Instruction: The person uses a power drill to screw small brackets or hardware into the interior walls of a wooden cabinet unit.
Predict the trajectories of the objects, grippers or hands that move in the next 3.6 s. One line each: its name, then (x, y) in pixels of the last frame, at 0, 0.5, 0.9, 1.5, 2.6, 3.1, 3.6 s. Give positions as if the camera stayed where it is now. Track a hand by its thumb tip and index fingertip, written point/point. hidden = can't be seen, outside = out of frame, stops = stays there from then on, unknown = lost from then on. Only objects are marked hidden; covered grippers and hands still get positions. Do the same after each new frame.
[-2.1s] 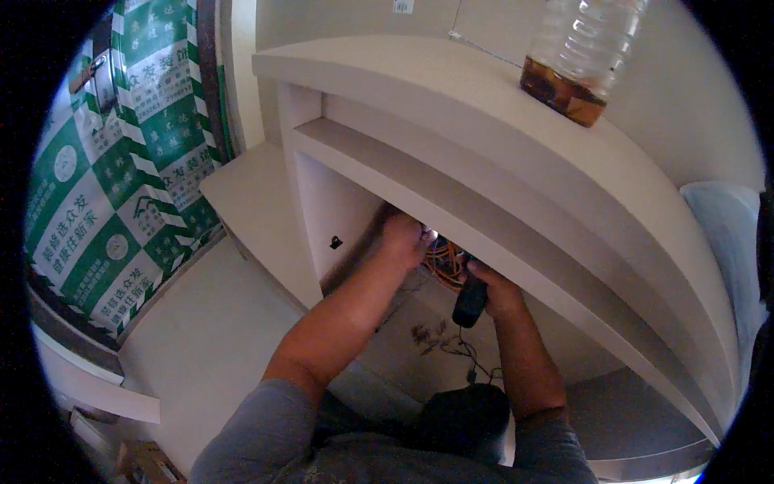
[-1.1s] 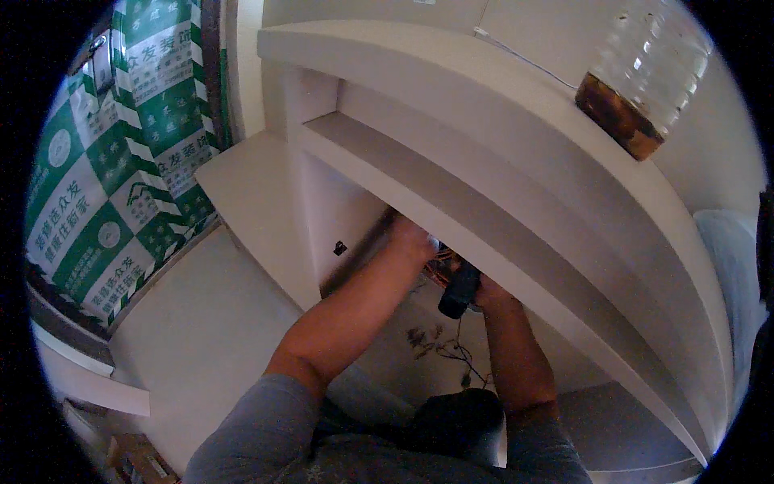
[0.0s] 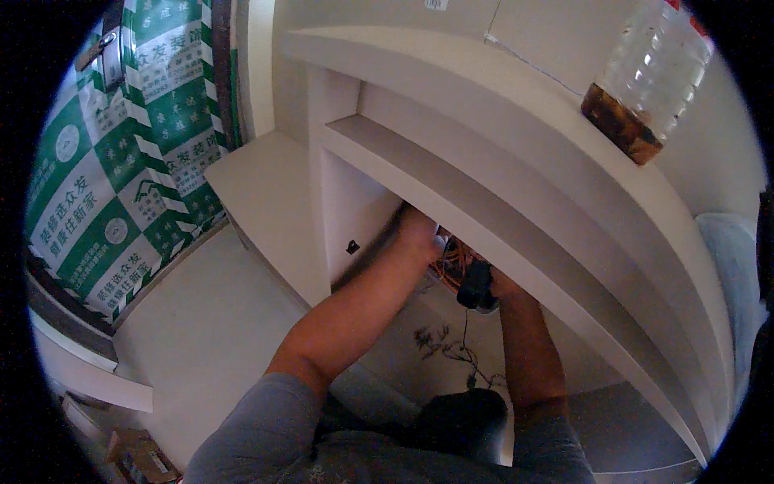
blue and black cordless drill: (476, 278) (473, 265) (471, 264) (460, 360) (435, 358) (446, 358) (454, 351)
left hand: (440, 192)/(445, 192) (440, 194)/(441, 194) (440, 219)/(437, 217) (357, 321)/(363, 331) (363, 331)/(370, 331) (364, 318)/(370, 314) (372, 320)/(380, 313)
right hand: (494, 242)/(498, 227) (475, 235)/(482, 219) (473, 250)/(482, 233) (444, 389)/(448, 354) (429, 385)/(435, 356) (430, 382)/(436, 352) (439, 374)/(447, 346)

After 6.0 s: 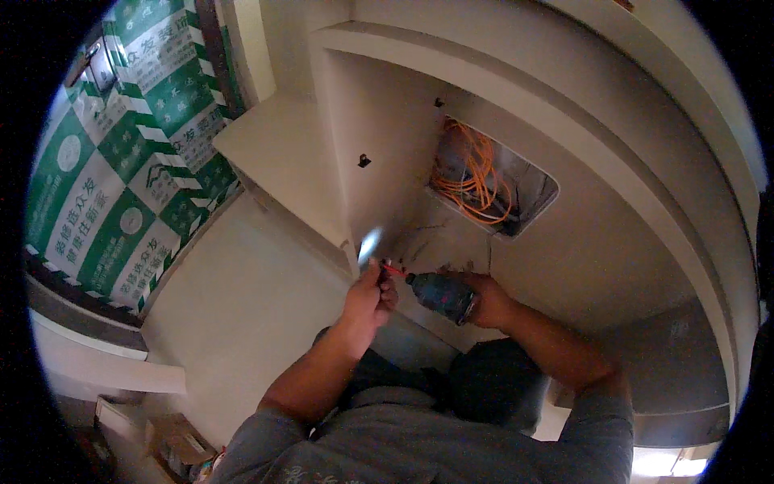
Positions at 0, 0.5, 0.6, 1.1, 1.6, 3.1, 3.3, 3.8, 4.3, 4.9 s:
blue and black cordless drill: (444, 295) (443, 294) (441, 293) (436, 289) (437, 288) (435, 285) (436, 284) (460, 309) (457, 298) (502, 202)
small black bracket: (383, 269) (364, 250) (364, 250) (364, 248) (362, 247) (367, 249) (367, 247) (373, 243) stops
left hand: (372, 260)/(385, 266) (381, 248)/(383, 259) (377, 247)/(381, 255) (379, 251)/(382, 251) (378, 251)/(381, 255) (380, 253)/(383, 254) (380, 258)/(385, 257) (381, 294)/(386, 293) (373, 282)/(377, 280) (358, 301)/(364, 304)
right hand: (451, 316)/(445, 278) (458, 291)/(436, 267) (456, 292)/(434, 266) (449, 288)/(429, 262) (445, 286)/(427, 260) (446, 283)/(425, 258) (449, 283)/(429, 259) (468, 305)/(450, 278) (469, 303)/(455, 277) (486, 211)/(486, 198)

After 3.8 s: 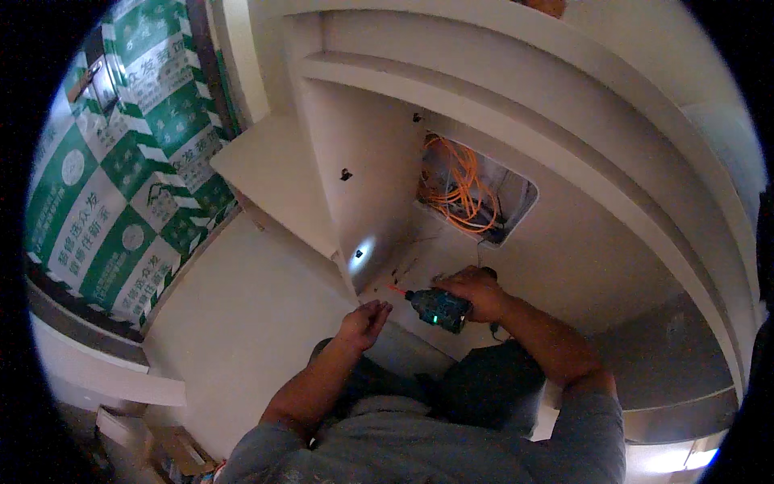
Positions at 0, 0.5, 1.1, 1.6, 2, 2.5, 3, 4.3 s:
blue and black cordless drill: (441, 307) (438, 297) (471, 205) (456, 205) (456, 203) (452, 203) (452, 205) (460, 203)
left hand: (369, 300)/(374, 299) (361, 289)/(364, 287) (347, 307)/(353, 310) (305, 356)/(308, 362) (309, 342)/(315, 345) (306, 348)/(314, 350) stops
right hand: (449, 304)/(429, 279) (450, 302)/(434, 277) (456, 214)/(457, 203) (456, 170)/(453, 162) (457, 164)/(451, 156) (449, 169)/(445, 161) (449, 171)/(444, 163) (465, 163)/(462, 152)

